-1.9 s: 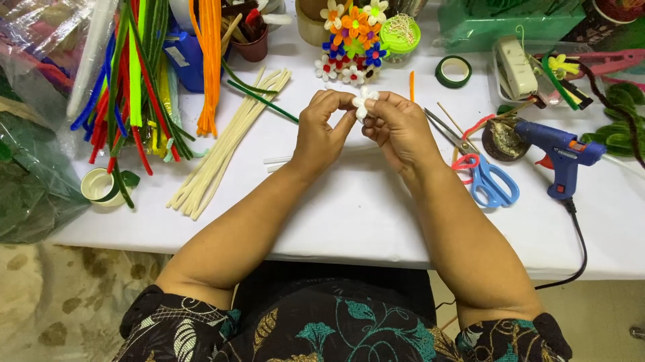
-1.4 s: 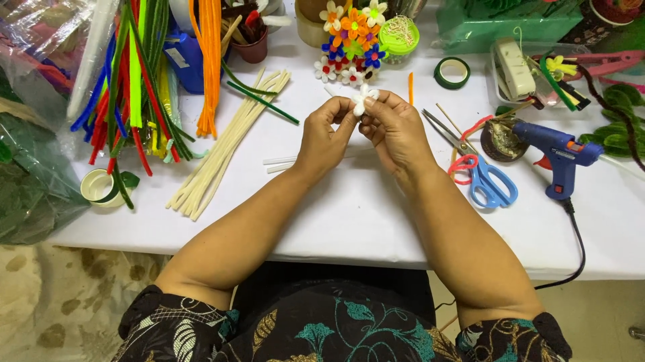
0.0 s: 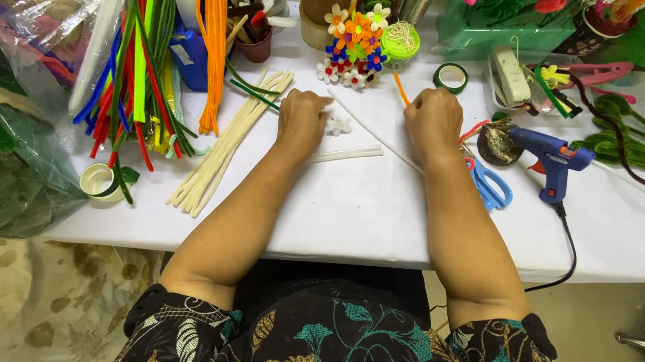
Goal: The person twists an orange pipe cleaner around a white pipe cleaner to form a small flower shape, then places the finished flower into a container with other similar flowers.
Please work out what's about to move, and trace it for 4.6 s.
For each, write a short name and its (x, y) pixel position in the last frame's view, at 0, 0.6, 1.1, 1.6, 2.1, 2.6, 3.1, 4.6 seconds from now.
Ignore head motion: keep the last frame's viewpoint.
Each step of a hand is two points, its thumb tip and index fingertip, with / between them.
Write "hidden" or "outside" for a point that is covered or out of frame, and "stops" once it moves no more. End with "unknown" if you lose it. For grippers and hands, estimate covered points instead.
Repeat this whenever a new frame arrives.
short orange pipe cleaner: (407, 103) (346, 91) (316, 116) (369, 103) (363, 101) (364, 110) (364, 101) (372, 105)
left hand: (323, 117)/(330, 106) (348, 97)/(350, 87) (358, 105)/(360, 107) (368, 112)/(369, 105) (362, 107)/(363, 104) (366, 112)/(365, 99) (364, 106)/(362, 103) (370, 110)/(365, 108)
right hand: (416, 108)/(418, 110) (366, 103)/(364, 104) (371, 98)/(368, 106) (382, 98)/(377, 105) (378, 95)/(380, 93) (376, 108)/(376, 113) (378, 95)/(377, 97) (375, 100)/(374, 105)

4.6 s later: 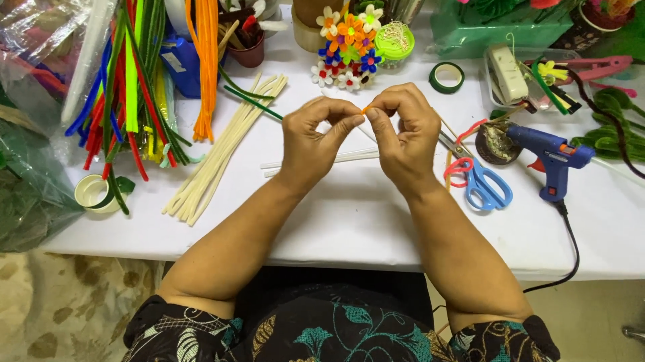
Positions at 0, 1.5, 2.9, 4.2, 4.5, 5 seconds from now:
short orange pipe cleaner: (365, 110) (372, 91) (395, 124) (348, 105) (344, 105) (374, 154)
left hand: (365, 113)/(360, 112) (363, 118)/(374, 117) (344, 113)/(346, 113) (345, 101)/(348, 104) (340, 100)/(346, 103) (347, 108)/(352, 109)
right hand: (369, 103)/(369, 108) (377, 110)/(379, 114) (359, 107)/(353, 115) (354, 110)/(345, 109) (345, 119)/(342, 111) (353, 107)/(348, 113)

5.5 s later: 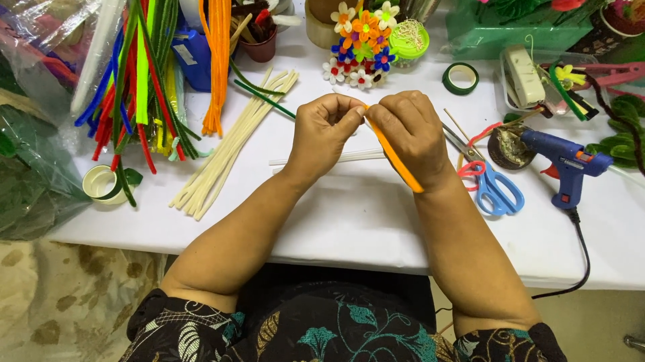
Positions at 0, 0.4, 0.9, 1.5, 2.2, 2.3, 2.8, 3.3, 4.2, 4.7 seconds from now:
white pipe cleaner flower: hidden hidden hidden (346, 126) (360, 94) (364, 94) (373, 101) stops
short orange pipe cleaner: (391, 153) (413, 94) (399, 99) (399, 83) (368, 106) (369, 106) (381, 109) (394, 121) (393, 124) (446, 147)
left hand: (362, 111)/(366, 110) (364, 115)/(369, 117) (358, 118)/(361, 120) (341, 131)/(342, 112) (352, 100)/(350, 95) (357, 103)/(354, 97) (368, 112)/(365, 101) (371, 115)/(369, 106) (362, 104)/(364, 106) (364, 112)/(363, 109)
right hand: (367, 106)/(368, 111) (375, 107)/(374, 114) (378, 102)/(373, 98) (405, 92)/(399, 67) (377, 105)/(371, 103) (377, 104)/(372, 102) (385, 107)/(383, 110) (387, 111)/(384, 115) (384, 110)/(381, 117) (379, 109)/(378, 116)

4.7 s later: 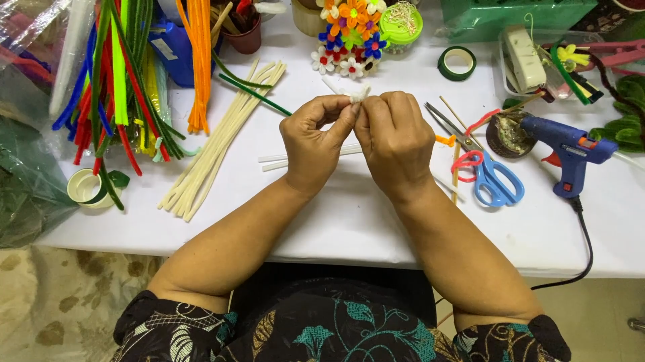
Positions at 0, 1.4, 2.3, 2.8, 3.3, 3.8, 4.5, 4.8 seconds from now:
white pipe cleaner flower: (359, 96) (357, 88) (378, 112) (378, 116) (373, 113) stops
short orange pipe cleaner: (439, 139) (355, 78) (364, 138) (383, 105) (386, 96) stops
left hand: (353, 104)/(351, 101) (351, 101)/(355, 102) (366, 112)/(380, 105) (362, 118)/(381, 111) (380, 130)/(380, 111) (372, 126)/(373, 112) (370, 116)/(378, 109) (368, 115)/(373, 112)
right hand: (368, 101)/(367, 109) (368, 108)/(374, 95) (387, 85)/(392, 79) (394, 76)/(401, 72) (396, 77)/(403, 72) (396, 77)/(402, 72) (397, 76)/(403, 72) (399, 74)/(407, 69)

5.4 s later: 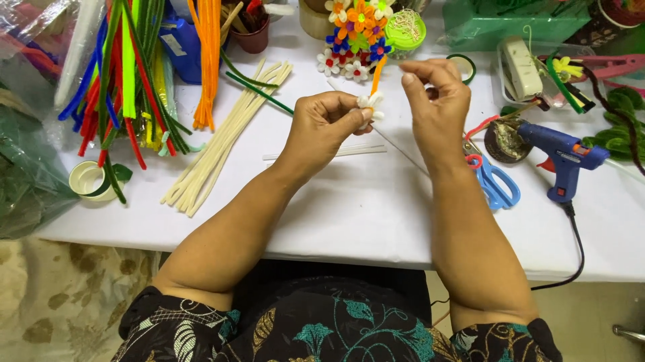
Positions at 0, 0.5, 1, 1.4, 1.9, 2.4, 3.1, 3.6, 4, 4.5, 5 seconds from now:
white pipe cleaner flower: (371, 106) (368, 103) (363, 104) (351, 94) (360, 106) (347, 99) (363, 101) (358, 103) (350, 102) (358, 99) (359, 107)
short orange pipe cleaner: (377, 78) (375, 80) (368, 79) (360, 76) (361, 80) (346, 85) (360, 82) (350, 91) (352, 86) (354, 81) hidden
left hand: (369, 113)/(368, 110) (371, 112)/(372, 105) (366, 110)/(367, 104) (356, 99)/(358, 98) (364, 107)/(365, 97) (354, 102)/(354, 96) (362, 108)/(361, 97) (359, 106)/(360, 102) (352, 104)/(356, 100) (362, 105)/(360, 91) (353, 108)/(359, 102)
right hand: (405, 74)/(401, 65) (374, 100)/(379, 96) (373, 100)/(372, 104) (367, 102)/(356, 100) (376, 94)/(372, 98) (361, 109)/(352, 106) (379, 97)/(376, 101) (373, 101)/(370, 107) (364, 109)/(354, 108) (374, 99)/(369, 100) (368, 103)/(373, 110)

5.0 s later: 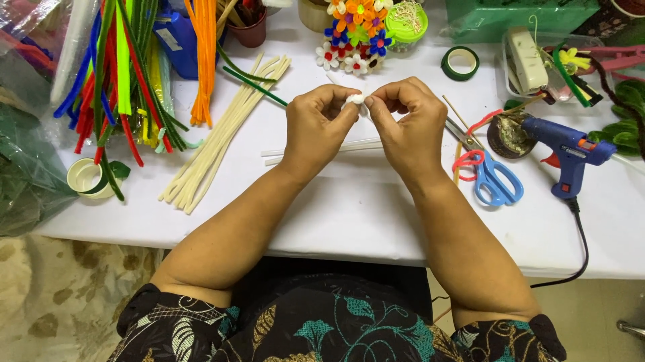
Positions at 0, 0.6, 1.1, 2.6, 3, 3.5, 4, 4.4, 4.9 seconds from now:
white pipe cleaner flower: (358, 101) (351, 97) (353, 88) (352, 93) (359, 85) (359, 81) (362, 78) (379, 87) (373, 86)
short orange pipe cleaner: hidden hidden (374, 85) hidden (368, 98) (370, 97) (339, 137) (370, 101) (343, 134)
left hand: (352, 102)/(358, 95) (352, 101)/(357, 95) (351, 91)/(355, 85) (350, 91)/(355, 93) (349, 81)/(360, 85) (366, 96)/(366, 90) (355, 92)/(366, 91) (370, 107)/(373, 98) (363, 103)/(366, 105)
right hand: (367, 96)/(372, 104) (365, 100)/(356, 105) (361, 97)/(361, 94) (360, 102)/(364, 84) (367, 95)/(362, 94) (366, 95)/(365, 102) (374, 98)/(380, 68) (380, 90)/(381, 78) (376, 93)/(382, 72)

